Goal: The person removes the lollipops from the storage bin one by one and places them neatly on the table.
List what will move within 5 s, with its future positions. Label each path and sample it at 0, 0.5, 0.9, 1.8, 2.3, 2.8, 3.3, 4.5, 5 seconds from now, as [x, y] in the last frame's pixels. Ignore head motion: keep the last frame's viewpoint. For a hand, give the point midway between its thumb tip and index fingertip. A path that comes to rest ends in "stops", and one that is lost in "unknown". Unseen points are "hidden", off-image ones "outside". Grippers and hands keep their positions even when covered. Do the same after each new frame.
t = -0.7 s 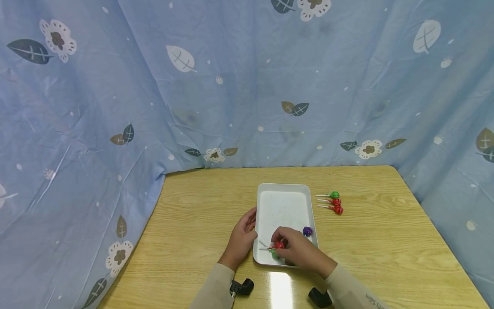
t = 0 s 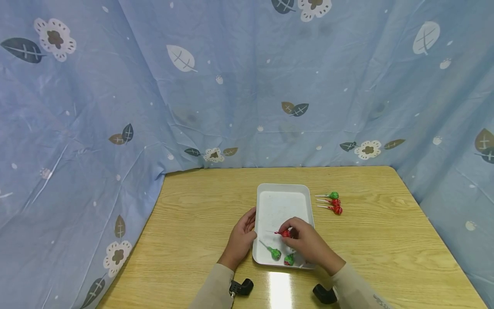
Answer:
red lollipop: [284, 233] [290, 230] [298, 226] [319, 218] [328, 218] [334, 217] stops
right hand: [282, 237] [291, 233] [299, 229] [321, 219] [331, 217] [338, 217] [341, 216] stops

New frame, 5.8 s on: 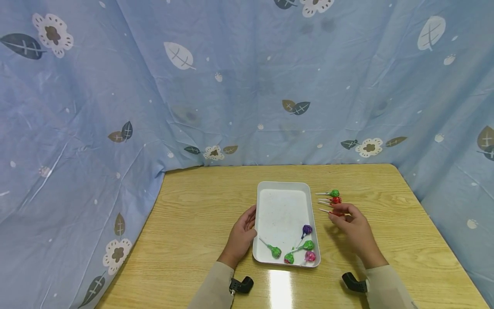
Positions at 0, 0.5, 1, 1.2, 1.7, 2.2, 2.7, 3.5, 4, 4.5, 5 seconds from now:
green lollipop: [275, 251] [275, 251] [275, 251] [275, 251] [275, 251] [275, 251] [273, 249] [274, 251] [273, 249] [274, 249] [276, 241]
right hand: [334, 211] [319, 217] [304, 224] [299, 227] [287, 236] [277, 244] [272, 249] [270, 254] [271, 250] [271, 254] [274, 244]

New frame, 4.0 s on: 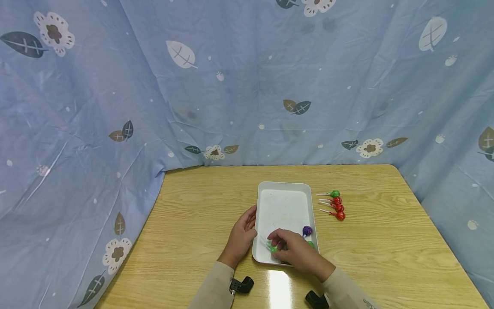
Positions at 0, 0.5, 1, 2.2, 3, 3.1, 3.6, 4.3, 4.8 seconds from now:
green lollipop: [273, 249] [274, 249] [276, 242] [280, 232] [294, 228] [295, 228] [304, 226] [317, 224] [329, 223]
right hand: [271, 250] [271, 254] [274, 244] [283, 235] [296, 232] [298, 232] [307, 228] [321, 226] [332, 224]

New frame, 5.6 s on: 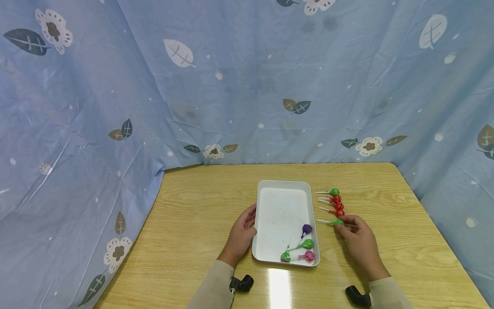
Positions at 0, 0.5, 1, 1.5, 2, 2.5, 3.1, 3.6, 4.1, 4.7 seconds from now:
right hand: [341, 223] [343, 221] [344, 221] [344, 220] [345, 218] [340, 215] [323, 219] [306, 230] [290, 241] [280, 251]

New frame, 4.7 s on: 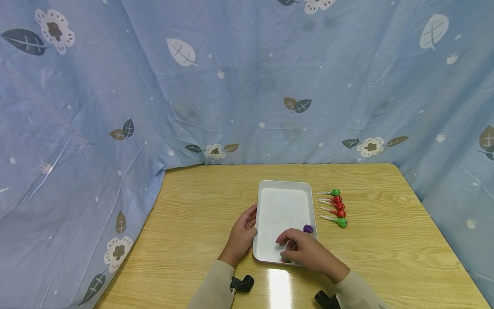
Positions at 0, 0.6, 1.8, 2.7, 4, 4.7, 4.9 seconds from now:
green lollipop with red patch: [286, 258] [284, 255] [285, 251] [289, 243] [285, 249] stops
right hand: [280, 251] [279, 255] [278, 257] [283, 234] [293, 244] [287, 252] [287, 253]

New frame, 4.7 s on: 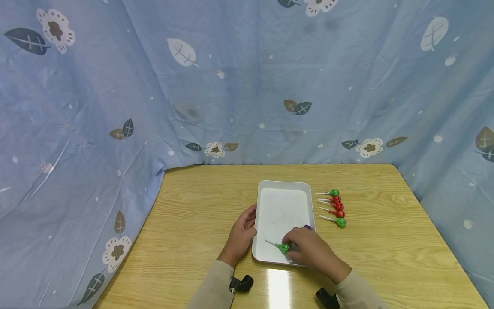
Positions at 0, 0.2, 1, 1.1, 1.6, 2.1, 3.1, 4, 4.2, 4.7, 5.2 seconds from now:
green lollipop with red patch: [283, 248] [282, 248] [292, 235] [293, 233] [303, 227] [314, 227] [335, 229] [340, 228] stops
right hand: [287, 252] [286, 253] [294, 237] [295, 236] [305, 229] [320, 227] [339, 231] [348, 229] [348, 229] [350, 229] [343, 225]

